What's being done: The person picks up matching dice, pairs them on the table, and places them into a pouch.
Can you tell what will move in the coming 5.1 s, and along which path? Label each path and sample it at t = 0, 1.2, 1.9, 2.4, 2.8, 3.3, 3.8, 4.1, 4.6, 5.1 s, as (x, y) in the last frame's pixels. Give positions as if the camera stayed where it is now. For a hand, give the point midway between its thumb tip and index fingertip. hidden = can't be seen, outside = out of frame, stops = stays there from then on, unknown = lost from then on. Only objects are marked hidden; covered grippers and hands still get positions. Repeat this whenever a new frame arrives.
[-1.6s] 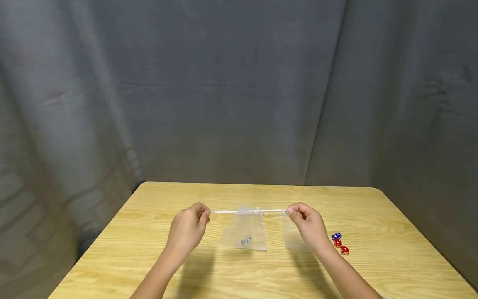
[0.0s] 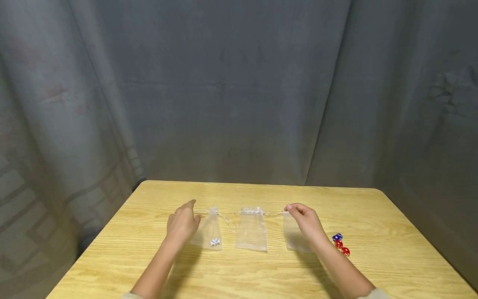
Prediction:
blue die: (340, 236) (340, 236) (340, 236) (340, 236) (340, 236) (340, 235) (332, 228) (325, 228) (299, 243) hidden
left hand: (198, 211) (256, 214) (265, 238) unknown
right hand: (290, 210) (312, 214) (320, 217) (334, 223) (344, 235) (347, 237) (338, 232) (330, 232) (303, 248) unknown

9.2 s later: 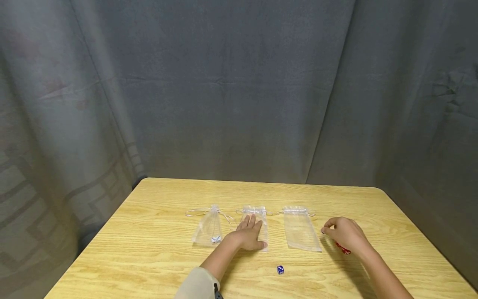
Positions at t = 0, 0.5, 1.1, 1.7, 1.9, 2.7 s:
blue die: (323, 232) (307, 235) (290, 243) (288, 268) stops
right hand: (328, 233) (311, 236) (292, 247) (290, 272) (290, 275) unknown

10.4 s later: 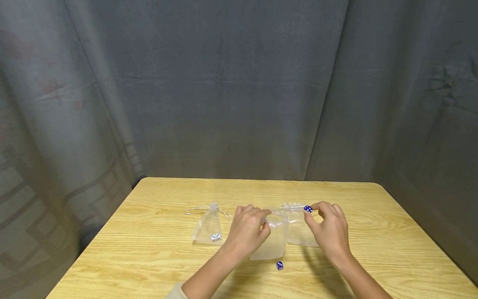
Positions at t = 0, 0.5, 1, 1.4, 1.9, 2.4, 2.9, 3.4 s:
blue die: (308, 209) (300, 208) (285, 214) (274, 222) (273, 219) (274, 218) (275, 219) hidden
right hand: (312, 214) (305, 211) (290, 217) (296, 211) (298, 209) (296, 216) (287, 232) unknown

